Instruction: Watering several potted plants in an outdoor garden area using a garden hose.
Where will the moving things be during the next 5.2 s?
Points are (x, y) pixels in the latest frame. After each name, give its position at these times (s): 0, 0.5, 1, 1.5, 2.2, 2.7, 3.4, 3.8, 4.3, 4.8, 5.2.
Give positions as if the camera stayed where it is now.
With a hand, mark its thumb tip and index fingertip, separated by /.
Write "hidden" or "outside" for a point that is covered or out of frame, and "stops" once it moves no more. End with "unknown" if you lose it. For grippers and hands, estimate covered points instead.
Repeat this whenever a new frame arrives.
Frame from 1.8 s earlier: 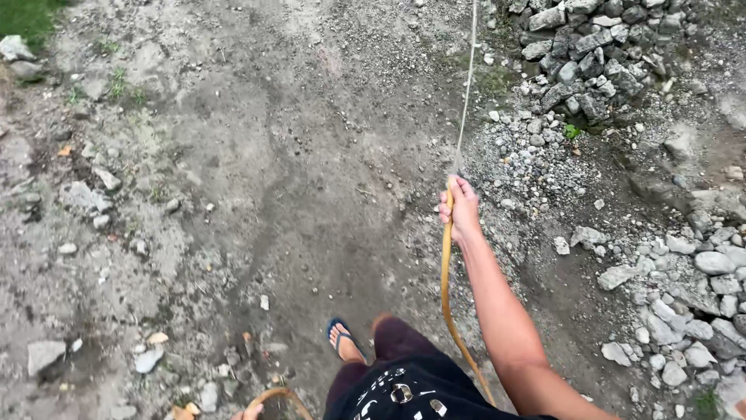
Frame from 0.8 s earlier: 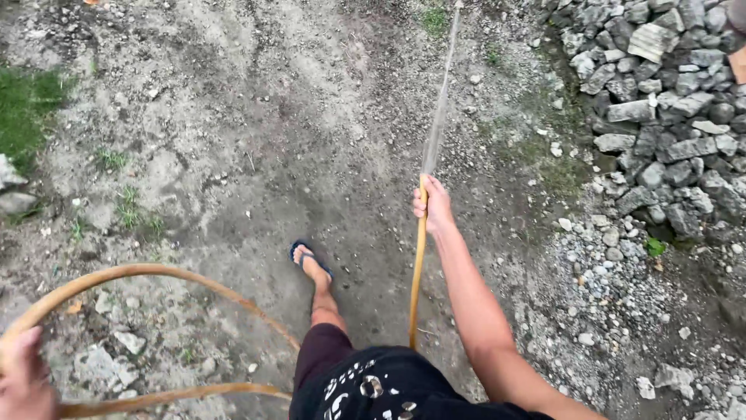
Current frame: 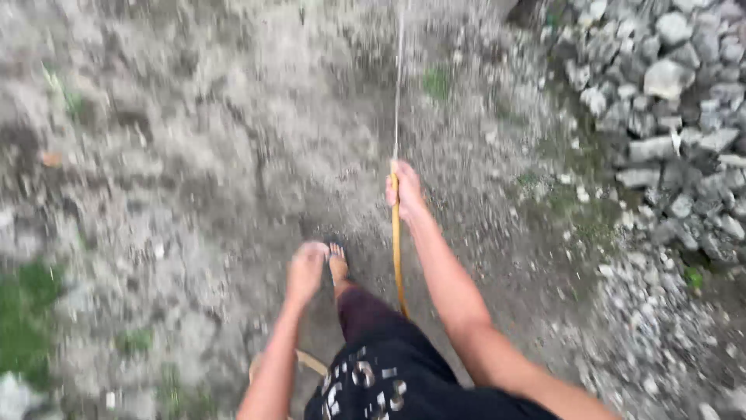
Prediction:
yellow garden hose: (396, 239) (336, 109) outside outside outside outside outside outside outside outside outside
left hand: (320, 247)/(326, 246) (335, 136)/(339, 151) outside outside outside outside outside outside outside outside outside
right hand: (395, 165)/(393, 162) (346, 35)/(345, 36) outside outside outside outside outside outside outside outside outside

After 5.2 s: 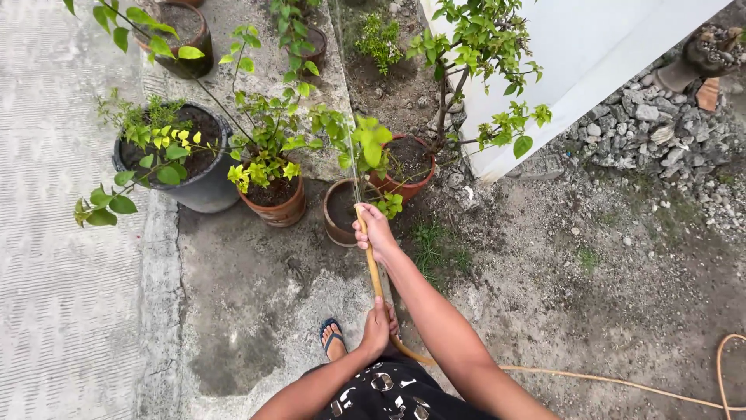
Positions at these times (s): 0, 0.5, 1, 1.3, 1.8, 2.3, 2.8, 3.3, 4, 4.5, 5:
yellow garden hose: (375, 278) (374, 275) (381, 279) (389, 286) (382, 280) (371, 276) (362, 278) stops
right hand: (360, 210)/(354, 206) (360, 207)/(356, 204) (372, 218)/(368, 214) (388, 230)/(382, 228) (375, 212)/(371, 208) (356, 210)/(352, 207) (347, 215)/(343, 211) (350, 219)/(346, 215) (350, 212)/(347, 210) stops

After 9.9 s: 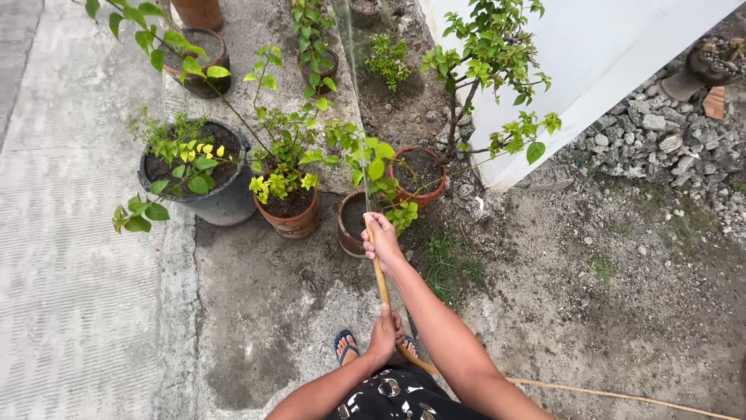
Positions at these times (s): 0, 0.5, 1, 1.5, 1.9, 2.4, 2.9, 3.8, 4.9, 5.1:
yellow garden hose: (381, 285) (378, 285) (380, 283) (380, 283) (384, 291) (393, 311) stops
left hand: (383, 303)/(396, 325) (380, 303)/(393, 326) (382, 302)/(394, 326) (383, 303)/(395, 326) (385, 310)/(397, 333) (388, 303)/(400, 325) (384, 297)/(397, 319) (380, 290)/(395, 312) (380, 285)/(399, 305) (379, 285)/(399, 306)
right hand: (368, 218)/(363, 216) (365, 219)/(361, 217) (367, 218)/(363, 216) (368, 218)/(364, 215) (372, 222)/(370, 221) (385, 251)/(380, 246) (378, 254)/(374, 249) (377, 251)/(372, 251) stops

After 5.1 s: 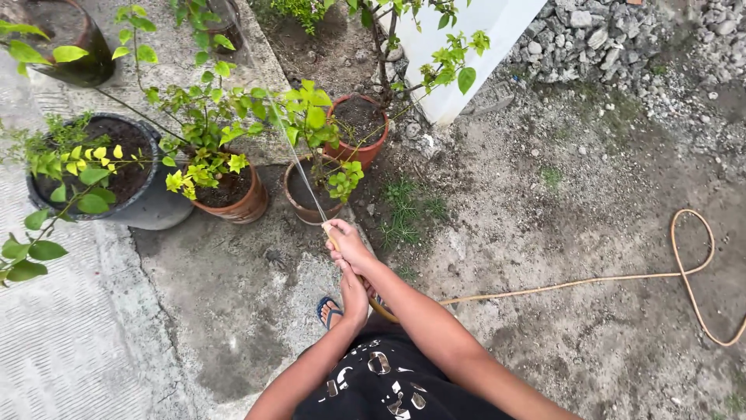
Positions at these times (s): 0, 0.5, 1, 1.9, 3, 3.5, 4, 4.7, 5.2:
yellow garden hose: (359, 280) (348, 283) (342, 284) (339, 279) stops
left hand: (341, 256)/(365, 271) (328, 267)/(353, 282) (322, 270)/(345, 281) stops
right hand: (327, 226)/(323, 224) (309, 236)/(305, 232) (301, 238)/(296, 235) (298, 234)/(292, 231) stops

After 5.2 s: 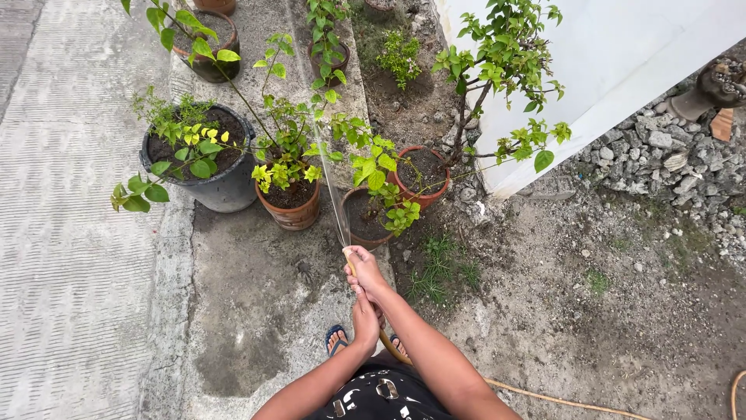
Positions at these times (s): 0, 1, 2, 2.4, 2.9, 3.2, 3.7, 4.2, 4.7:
right hand: (345, 251)/(343, 251) (348, 253)/(344, 252) (346, 258)/(340, 256) (345, 260)/(340, 258) (342, 263)/(337, 261) stops

